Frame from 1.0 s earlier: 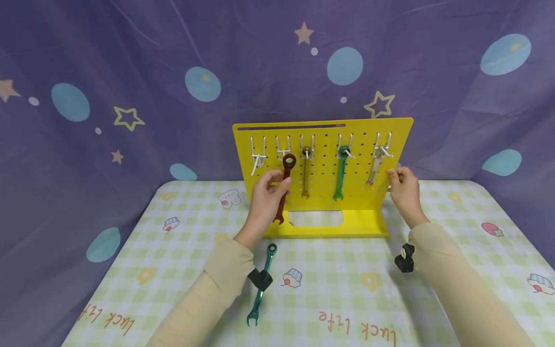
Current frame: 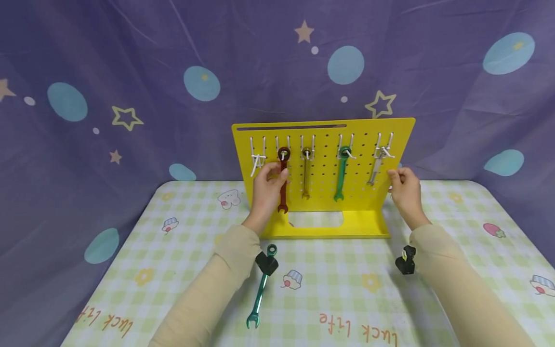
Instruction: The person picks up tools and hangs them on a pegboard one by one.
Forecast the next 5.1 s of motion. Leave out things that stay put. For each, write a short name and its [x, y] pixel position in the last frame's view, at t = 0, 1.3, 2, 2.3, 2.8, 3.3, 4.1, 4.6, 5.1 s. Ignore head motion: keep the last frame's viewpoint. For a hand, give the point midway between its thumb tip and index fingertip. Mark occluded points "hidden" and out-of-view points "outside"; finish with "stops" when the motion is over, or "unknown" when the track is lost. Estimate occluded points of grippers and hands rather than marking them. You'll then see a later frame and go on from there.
left hand: [280, 168] [276, 182] [270, 220] [262, 231] [257, 255] [261, 269] [261, 272] stops

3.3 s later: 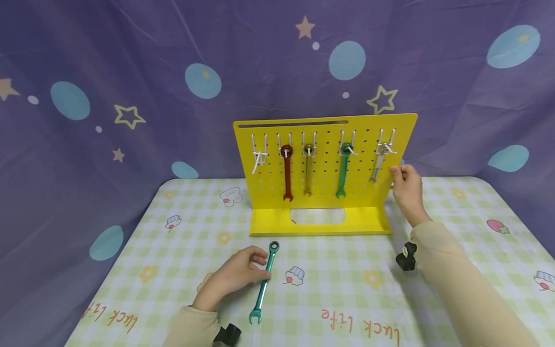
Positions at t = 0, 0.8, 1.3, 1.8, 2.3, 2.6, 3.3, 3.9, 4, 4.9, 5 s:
dark teal wrench: [265, 282] [264, 280] [264, 279] [262, 278] [255, 267] [252, 244] [243, 211] [248, 199] [248, 197] [253, 184] [254, 183]
left hand: [263, 266] [263, 269] [264, 271] [263, 270] [258, 256] [252, 235] [243, 205] [247, 192] [247, 190] [252, 178] [253, 177]

